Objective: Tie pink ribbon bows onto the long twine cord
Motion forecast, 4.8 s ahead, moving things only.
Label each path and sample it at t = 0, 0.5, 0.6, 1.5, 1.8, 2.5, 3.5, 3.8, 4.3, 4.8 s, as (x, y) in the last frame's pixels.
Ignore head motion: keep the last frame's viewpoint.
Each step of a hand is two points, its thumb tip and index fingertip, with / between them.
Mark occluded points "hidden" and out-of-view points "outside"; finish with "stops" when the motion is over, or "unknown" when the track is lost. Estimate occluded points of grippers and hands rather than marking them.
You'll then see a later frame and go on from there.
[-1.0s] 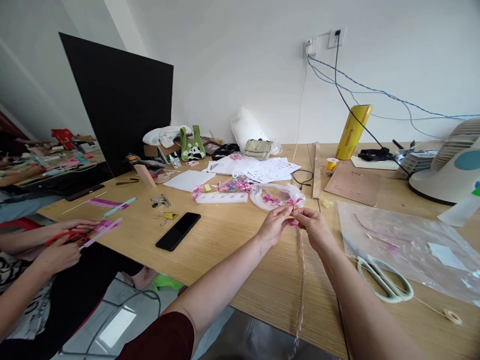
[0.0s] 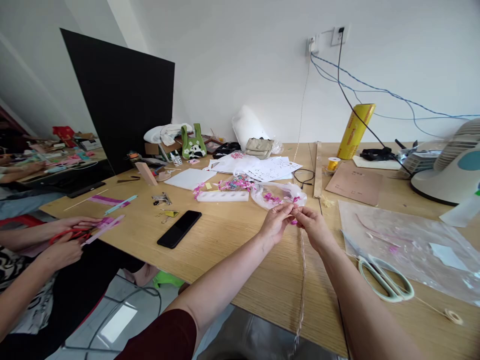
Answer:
pink ribbon bow: (294, 204) (288, 204) (288, 204) (286, 205) (284, 205) (291, 204) (291, 205) (288, 204) (289, 205) (285, 204)

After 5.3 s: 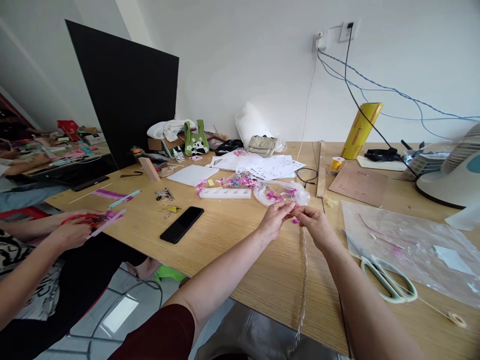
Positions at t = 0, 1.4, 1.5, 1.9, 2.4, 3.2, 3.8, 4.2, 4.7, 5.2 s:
pink ribbon bow: (292, 205) (280, 200) (280, 199) (279, 197) (279, 198) (285, 207) (285, 207) (283, 216) (272, 216) (274, 213)
thin cream thread from a small spool: (358, 258) (350, 254) (349, 253) (347, 253) (347, 252) (347, 251) (346, 247) (349, 246) (329, 246) (323, 252)
left hand: (295, 204)/(298, 207) (289, 202)/(286, 203) (288, 202)/(285, 202) (287, 201)/(284, 202) (286, 199)/(284, 201) (293, 211)/(292, 209) (294, 212)/(292, 211) (290, 222)/(289, 218) (279, 223)/(277, 220) (280, 219)/(278, 216)
right hand: (294, 211)/(292, 216) (292, 212)/(293, 214) (292, 212)/(293, 215) (290, 214)/(291, 217) (292, 212)/(293, 215) (295, 211)/(295, 212) (296, 212)/(296, 215) (309, 219)/(305, 219) (384, 262)/(387, 274) (377, 293)/(379, 304)

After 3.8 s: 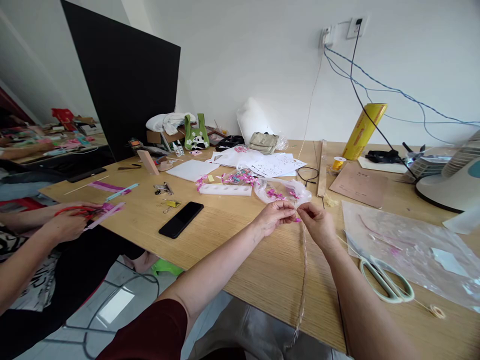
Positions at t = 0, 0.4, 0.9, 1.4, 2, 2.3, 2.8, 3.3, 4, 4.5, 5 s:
pink ribbon bow: (288, 206) (286, 214) (274, 214) (276, 212) (283, 194) (279, 199) (276, 200) (276, 203) (279, 209) (269, 205) (265, 206)
large pale-handled scissors: (379, 274) (379, 274) (379, 274) (380, 280) (374, 304) (373, 308) (350, 297) (319, 282) (302, 248) (325, 255) outside
thin cream thread from a small spool: (352, 248) (354, 247) (332, 247) (328, 253) (351, 252) (341, 259) (338, 254) (335, 256) (342, 264) (376, 276) (376, 276)
left hand: (296, 211)/(295, 210) (292, 221)/(291, 217) (281, 222)/(279, 218) (282, 218)/(281, 214) (291, 198)/(288, 195) (287, 205)/(285, 201) (284, 206)/(282, 202) (283, 209)/(281, 206) (288, 216)/(285, 213) (277, 210)/(274, 208) (272, 208)/(269, 205)
right hand: (299, 211)/(298, 214) (311, 218)/(306, 219) (385, 264)/(387, 275) (376, 294)/(377, 304) (386, 329)/(383, 307) (386, 330)/(376, 309) unknown

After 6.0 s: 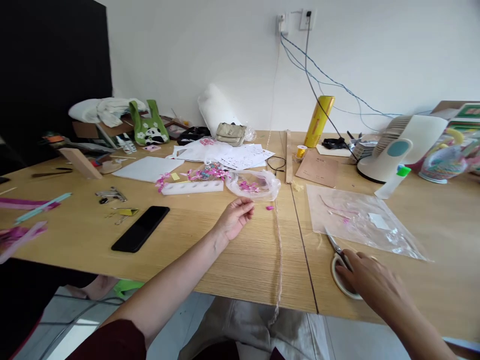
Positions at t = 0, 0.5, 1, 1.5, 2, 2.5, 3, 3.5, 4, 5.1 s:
pink ribbon bow: (246, 202) (268, 195) (268, 196) (262, 191) (259, 184) (259, 189) (260, 188) (259, 188) (267, 192) (274, 193)
left hand: (253, 206)/(251, 203) (267, 212)/(266, 209) (268, 207)/(270, 204) (264, 198)/(262, 201) (264, 196)/(259, 199) (268, 196)/(261, 200) (269, 197)/(267, 197) (270, 193)/(259, 200) (273, 200)/(260, 204) (269, 207)/(267, 211)
right hand: (341, 261)/(345, 264) (271, 214)/(266, 207) (268, 207)/(267, 211) (264, 200)/(264, 205) (262, 198)/(262, 202) (264, 199)/(264, 203) (265, 200)/(265, 204) (265, 199)/(265, 203) (269, 197)/(270, 199) (268, 201)/(269, 205)

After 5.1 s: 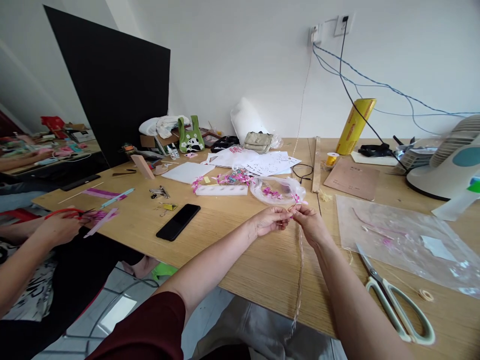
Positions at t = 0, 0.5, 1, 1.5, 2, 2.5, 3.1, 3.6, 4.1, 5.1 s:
pink ribbon bow: (297, 201) (297, 199) (297, 201) (298, 202) (297, 203) (295, 200) (292, 201) (295, 201) (294, 201) (287, 212)
left hand: (291, 215)/(289, 219) (290, 214)/(286, 219) (292, 218)/(289, 221) (294, 218)/(288, 222) (287, 216)/(286, 218) (285, 216)/(285, 217) (286, 218)/(283, 219) (283, 215)/(284, 218) (281, 215)/(280, 218) (275, 210)/(280, 219)

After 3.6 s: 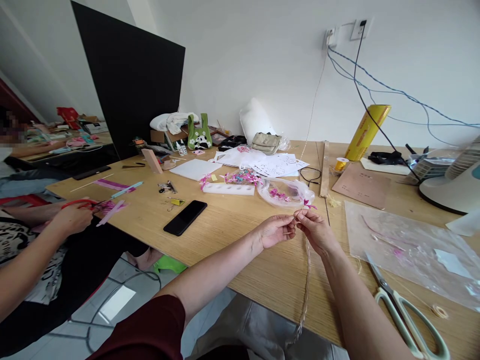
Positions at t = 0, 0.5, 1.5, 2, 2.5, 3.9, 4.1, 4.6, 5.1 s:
pink ribbon bow: (307, 205) (305, 205) (299, 215) (298, 215) (294, 219) (287, 219) (290, 219) (297, 215) (294, 217)
left hand: (294, 218)/(294, 222) (292, 219)/(290, 221) (288, 213)/(292, 223) (295, 219)/(292, 220) (280, 202)/(288, 209) (284, 205)/(284, 208) (281, 205)/(283, 209) (273, 204)/(279, 207) (290, 219)/(298, 211)
right hand: (298, 214)/(296, 216) (295, 215)/(295, 214) (301, 215)/(295, 214) (295, 217)/(291, 217) (294, 218)/(289, 219) (291, 221)/(286, 222) (292, 220)/(288, 222) (294, 217)/(293, 220) (291, 219)/(292, 222)

